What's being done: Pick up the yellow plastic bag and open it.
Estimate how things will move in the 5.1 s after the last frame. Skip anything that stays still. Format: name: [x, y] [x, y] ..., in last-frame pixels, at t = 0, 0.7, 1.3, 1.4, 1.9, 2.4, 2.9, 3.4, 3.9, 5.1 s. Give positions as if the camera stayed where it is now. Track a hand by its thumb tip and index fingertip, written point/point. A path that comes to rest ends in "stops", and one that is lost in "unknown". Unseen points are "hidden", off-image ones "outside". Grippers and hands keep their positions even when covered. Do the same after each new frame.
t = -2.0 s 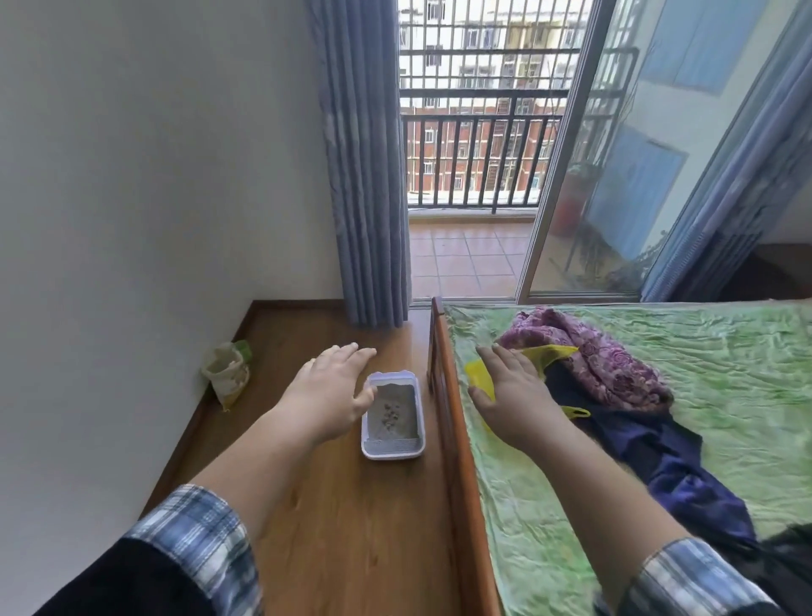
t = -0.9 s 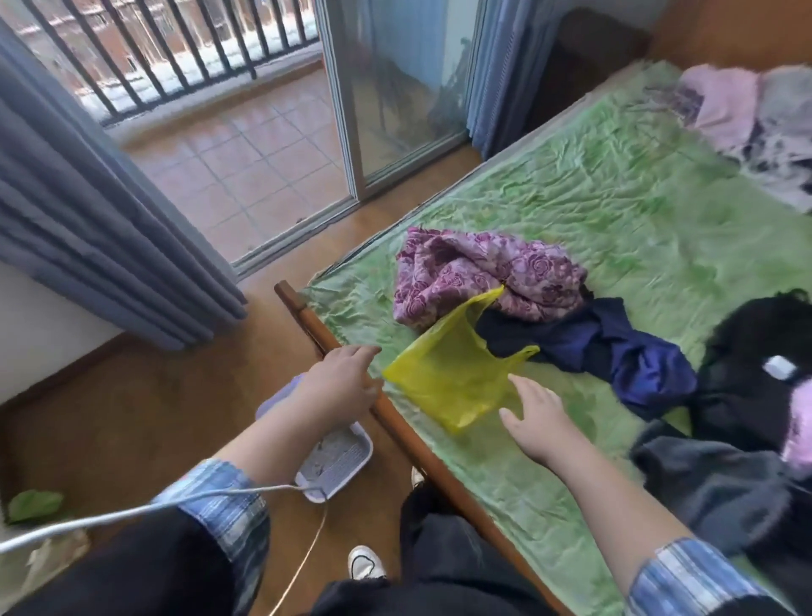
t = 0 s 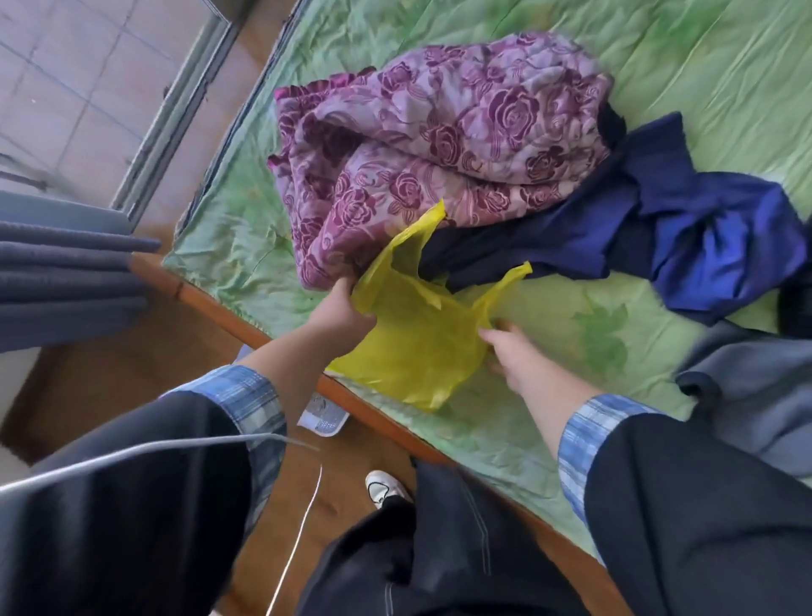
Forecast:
yellow plastic bag: [412, 337] [359, 364] outside outside outside outside outside outside outside outside
left hand: [370, 314]/[351, 275] [284, 340]/[280, 334] unknown
right hand: [474, 330]/[491, 325] [445, 366]/[448, 350] outside outside outside outside outside outside outside outside

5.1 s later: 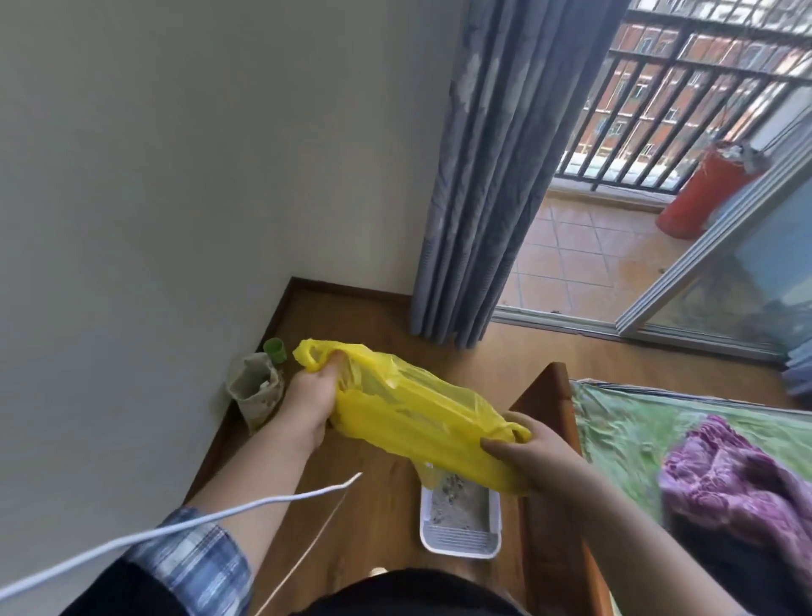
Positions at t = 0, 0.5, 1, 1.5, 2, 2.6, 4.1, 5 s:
yellow plastic bag: [416, 417] [501, 414] [527, 403] [411, 312] [361, 286] [418, 340] [413, 390] [415, 390]
left hand: [340, 347]/[338, 361] [407, 404]/[415, 396] [402, 370]/[414, 374] [365, 329]/[372, 322] [346, 293]/[355, 304] [396, 328]/[394, 335] [398, 390]/[388, 378] [401, 408]/[406, 406]
right hand: [474, 443]/[477, 428] [568, 424]/[559, 414] [583, 429]/[566, 421] [499, 347]/[491, 350] [420, 335]/[416, 340] [458, 394]/[444, 395] [448, 405]/[452, 400] [433, 407]/[432, 409]

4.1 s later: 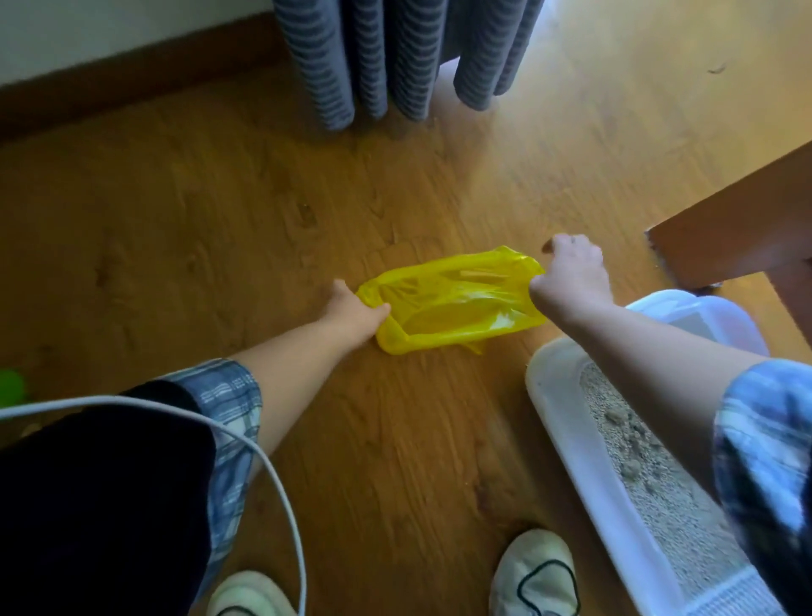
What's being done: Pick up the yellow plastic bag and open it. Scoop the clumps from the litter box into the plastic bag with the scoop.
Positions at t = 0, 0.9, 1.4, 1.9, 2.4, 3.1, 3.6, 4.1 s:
yellow plastic bag: [454, 302] [456, 297] [449, 290] [440, 291] stops
left hand: [390, 306]/[341, 284] [427, 350]/[430, 331] [415, 336]/[430, 307] [259, 283]/[269, 245] outside outside outside outside
right hand: [549, 277]/[547, 255] [508, 302]/[504, 306] [500, 283]/[497, 266] [335, 232]/[331, 210] outside outside outside outside

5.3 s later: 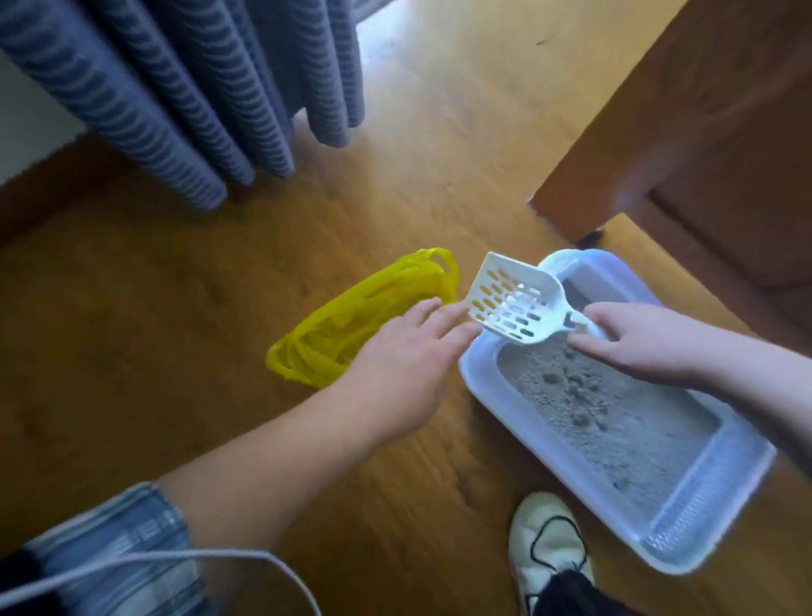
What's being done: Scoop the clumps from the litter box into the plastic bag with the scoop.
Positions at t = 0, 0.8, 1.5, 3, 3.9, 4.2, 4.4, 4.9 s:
white slotted litter scoop: [533, 305] [612, 426] [625, 408] [591, 385] [549, 298] [422, 288] [404, 292] [495, 249]
left hand: [431, 372]/[468, 326] [495, 403]/[510, 352] [500, 403]/[504, 343] [496, 408]/[498, 341] [454, 392]/[452, 350] [368, 380]/[365, 349] [334, 377]/[332, 344] [416, 373]/[424, 329]
right hand: [561, 336]/[596, 347] [640, 438]/[647, 449] [674, 422]/[682, 435] [610, 427]/[603, 433] [576, 354]/[570, 338] [477, 307]/[467, 303] [460, 301]/[439, 296] [540, 286]/[529, 274]

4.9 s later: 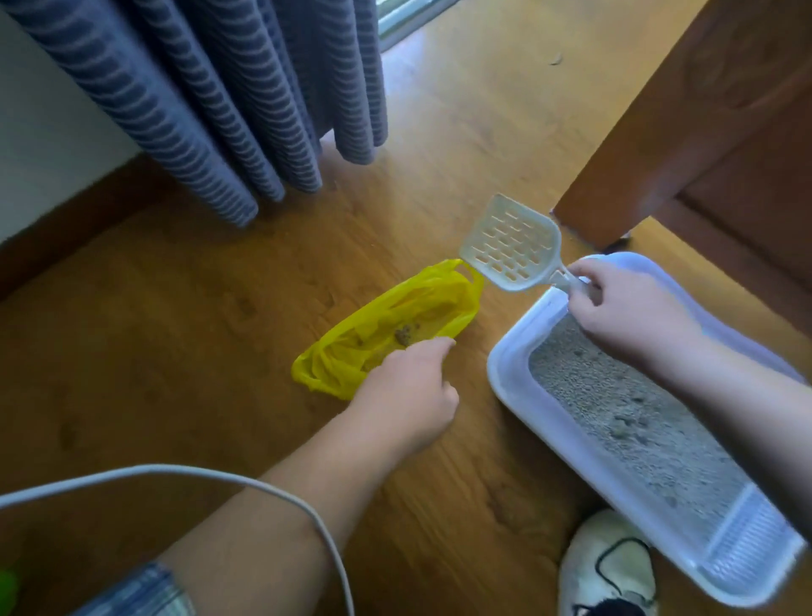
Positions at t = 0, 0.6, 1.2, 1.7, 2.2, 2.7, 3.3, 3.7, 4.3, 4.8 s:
white slotted litter scoop: [523, 250] [716, 458] [646, 436] [624, 410] [647, 367] [592, 273] [430, 305] [414, 313] [640, 299] [698, 447]
left hand: [446, 376]/[452, 331] [555, 397]/[543, 326] [547, 395]/[549, 321] [543, 389]/[549, 320] [538, 391]/[543, 317] [476, 368]/[471, 298] [363, 361]/[348, 291] [372, 362]/[361, 295] [517, 389]/[521, 337] [538, 394]/[537, 350]
right hand: [571, 285]/[559, 274] [754, 468]/[797, 488] [654, 446]/[674, 474] [656, 447]/[651, 460] [676, 409]/[674, 426] [616, 316]/[616, 342] [492, 313]/[481, 316] [476, 318]/[445, 303] [678, 347]/[688, 363] [727, 461]/[762, 490]

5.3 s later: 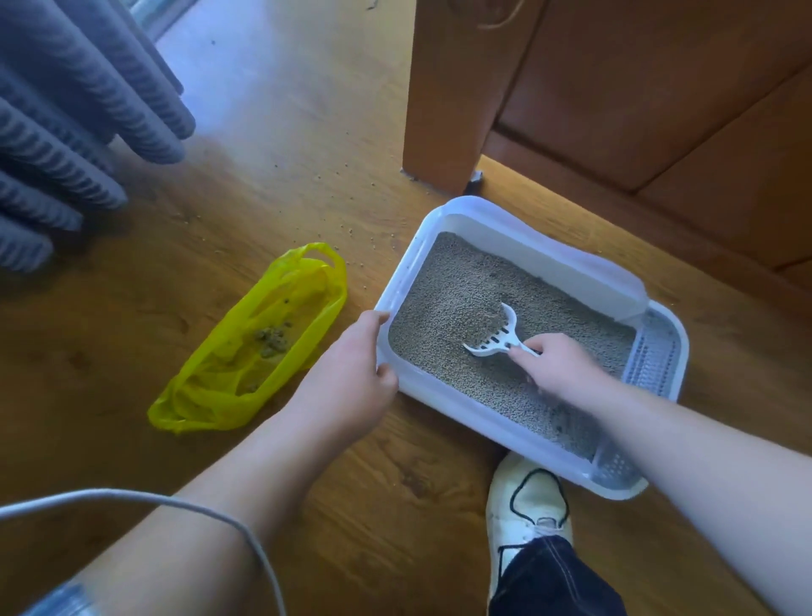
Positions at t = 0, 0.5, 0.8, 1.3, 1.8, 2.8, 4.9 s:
white slotted litter scoop: [499, 337] [485, 334] [492, 335] [496, 324] [498, 326] [274, 310] [586, 432]
left hand: [387, 360]/[389, 307] [388, 357]/[388, 303] [386, 356]/[387, 302] [390, 356]/[387, 302] [394, 360]/[385, 301] [179, 409]/[172, 364] [415, 379]/[421, 304]
right hand: [509, 346]/[523, 372] [512, 365]/[507, 374] [521, 371]/[513, 378] [526, 363]/[519, 372] [525, 365]/[520, 375] [336, 307]/[342, 316] [569, 396]/[580, 398]

